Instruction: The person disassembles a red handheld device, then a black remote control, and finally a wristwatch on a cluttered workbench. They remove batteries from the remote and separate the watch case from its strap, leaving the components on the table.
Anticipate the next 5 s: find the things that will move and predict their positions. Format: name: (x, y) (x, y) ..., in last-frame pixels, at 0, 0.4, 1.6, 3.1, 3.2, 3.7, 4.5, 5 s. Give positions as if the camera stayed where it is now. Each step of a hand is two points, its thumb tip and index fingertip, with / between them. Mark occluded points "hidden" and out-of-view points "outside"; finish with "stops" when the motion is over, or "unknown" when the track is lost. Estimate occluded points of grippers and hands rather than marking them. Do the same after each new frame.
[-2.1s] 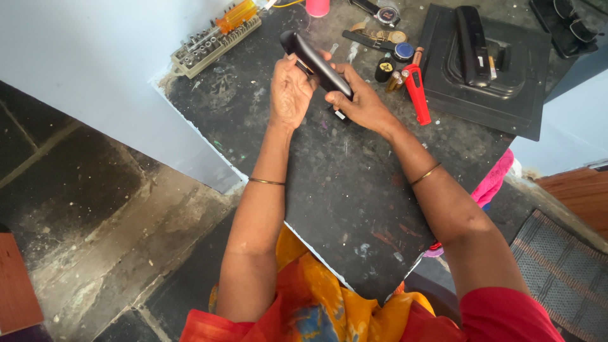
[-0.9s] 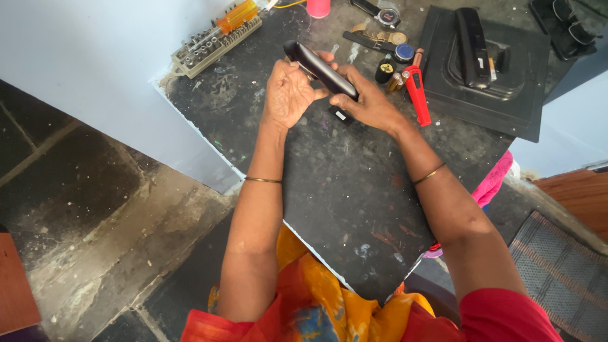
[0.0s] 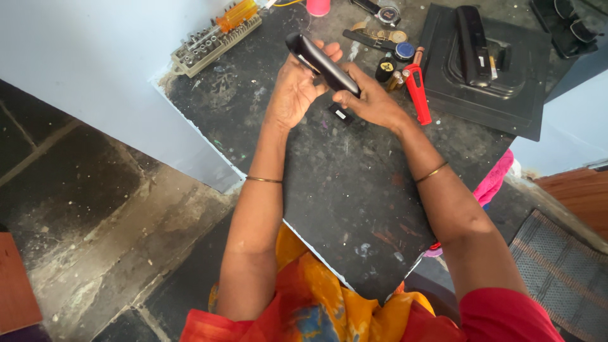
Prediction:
orange and white battery: (308, 64) (309, 67) hidden hidden hidden hidden (320, 54) (317, 61)
left hand: (310, 73)/(318, 44) (299, 58)/(317, 39) (295, 60)/(314, 50) (298, 61)/(315, 42) (298, 61)/(314, 43) (300, 61)/(310, 41) (310, 60)/(314, 35) (316, 61)/(314, 41)
right hand: (332, 98)/(333, 78) (331, 98)/(332, 74) (330, 100)/(335, 73) (332, 100)/(335, 71) (331, 101)/(334, 71) (333, 98)/(334, 72) (346, 86)/(335, 77) (342, 88)/(331, 78)

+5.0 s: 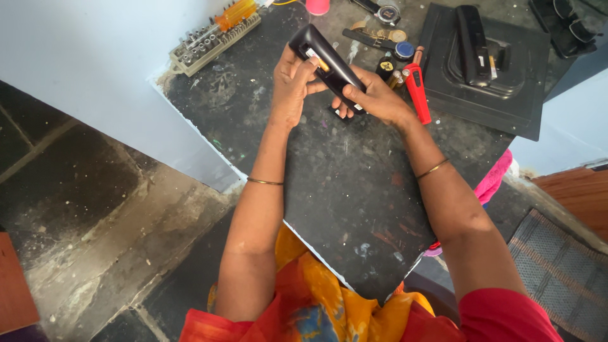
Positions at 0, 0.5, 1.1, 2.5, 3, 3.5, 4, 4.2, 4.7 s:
black remote control: (330, 68) (330, 64) (330, 56) (329, 51) (330, 54) stops
orange and white battery: (317, 60) (317, 55) (319, 47) (317, 46) (317, 49) (317, 51) (318, 50) stops
left hand: (316, 60)/(314, 39) (319, 60)/(299, 29) (323, 57)/(311, 38) (333, 62)/(306, 32) (334, 63)/(305, 37) (336, 63)/(307, 37) (336, 62)/(315, 52) (336, 67)/(302, 34) (329, 62)/(304, 27)
right hand: (342, 87)/(331, 77) (342, 85)/(332, 76) (337, 84)/(332, 67) (330, 89)/(336, 61) (331, 90)/(338, 61) (331, 92)/(337, 66) (334, 89)/(337, 66) (335, 89)/(337, 69) (336, 83)/(334, 65)

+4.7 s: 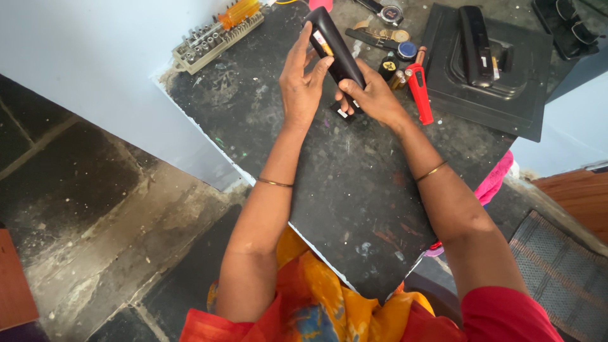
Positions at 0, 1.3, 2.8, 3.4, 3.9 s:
black remote control: (336, 56) (333, 58) (350, 45) (349, 45) (329, 68)
orange and white battery: (324, 46) (319, 56) (335, 118) stops
left hand: (331, 60)/(307, 26) (313, 55)/(307, 55) (336, 106)/(328, 105) (335, 101)/(326, 105) (310, 54)/(289, 37)
right hand: (339, 82)/(336, 64) (335, 90)/(339, 68) (348, 75)/(355, 56) (346, 76)/(353, 59) (332, 97)/(342, 75)

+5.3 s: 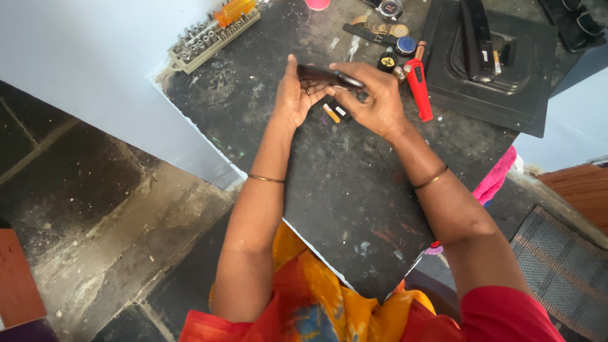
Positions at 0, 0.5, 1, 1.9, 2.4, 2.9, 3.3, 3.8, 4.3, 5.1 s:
black remote control: (331, 77) (354, 53) (355, 52) (361, 47) (355, 43) (368, 40) (372, 38) (338, 65) (355, 41) (360, 43)
orange and white battery: hidden hidden hidden hidden hidden hidden (349, 66) (329, 87) (332, 89) (317, 111)
left hand: (290, 57)/(316, 66) (309, 60)/(334, 81) (310, 58)/(341, 79) (324, 59)/(348, 72) (319, 56)/(356, 68) (309, 56)/(356, 66) (318, 55)/(353, 60) (321, 58)/(351, 78) (330, 68)/(343, 82) (324, 97)/(318, 99)
right hand: (332, 92)/(337, 67) (350, 65)/(361, 42) (344, 74)/(353, 60) (349, 71)/(364, 29) (338, 77)/(361, 40) (354, 68)/(359, 38) (371, 53)/(359, 34) (340, 90)/(350, 67) (348, 74)/(350, 52) (352, 64)/(360, 33)

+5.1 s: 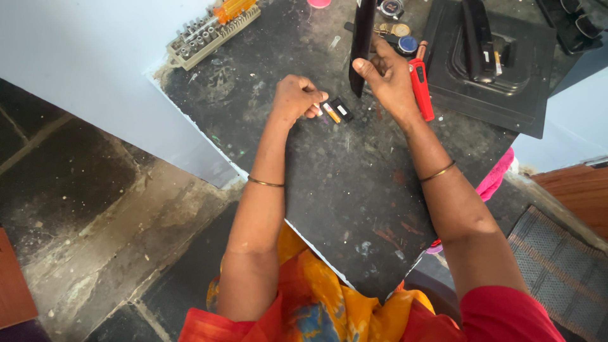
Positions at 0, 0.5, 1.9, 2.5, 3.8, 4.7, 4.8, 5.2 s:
black remote control: (363, 40) (364, 44) (369, 43) (372, 40) (234, 59) (232, 56) stops
left hand: (324, 95)/(318, 97) (318, 95)/(320, 94) (357, 85)/(339, 47) (339, 69)/(342, 53) (240, 83)/(215, 58) (232, 74)/(213, 49) (230, 74)/(213, 49) (285, 80)/(275, 54)
right hand: (354, 62)/(363, 30) (360, 57)/(356, 43) (364, 55)/(359, 42) (394, 38)/(374, 41) (352, 61)/(348, 55) (348, 68)/(348, 58) (348, 71)/(347, 63) (347, 97)/(351, 93)

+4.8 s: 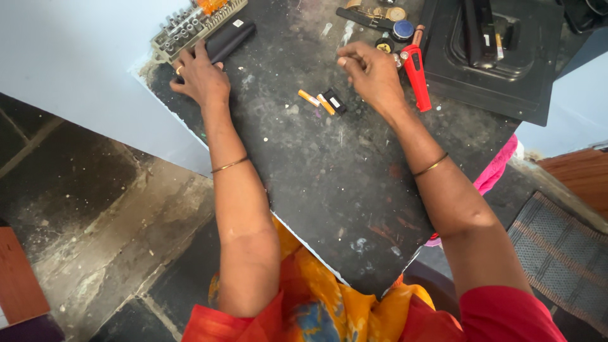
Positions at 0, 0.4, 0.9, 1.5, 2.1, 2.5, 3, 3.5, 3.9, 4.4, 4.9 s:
orange and white battery: (326, 104) (326, 104) (325, 103) hidden hidden (241, 55) (240, 50) stops
orange and white battery: (309, 98) (309, 98) hidden hidden hidden (243, 61) (242, 55) (242, 57) (240, 57) stops
small black battery cover: (334, 101) (334, 101) (330, 97) (320, 94) (271, 66) (239, 48) hidden hidden hidden (235, 45) (235, 45)
left hand: (220, 67)/(200, 42) (276, 73)/(263, 46) (337, 126)/(323, 83) (329, 110)/(319, 85) (267, 66)/(247, 56) (251, 62)/(232, 46) (243, 56)/(234, 49) (247, 57)/(235, 44) (261, 61)/(251, 49) (281, 47)/(277, 47) (316, 52)/(314, 50)
right hand: (341, 61)/(340, 53) (341, 89)/(346, 84) (339, 108)/(338, 94) (338, 89)/(339, 79) (337, 88)/(338, 77) (338, 88)/(340, 76) (339, 88)/(339, 76) (338, 89)/(339, 76) (337, 91)/(341, 78) (334, 90)/(339, 87) (332, 93)/(338, 90)

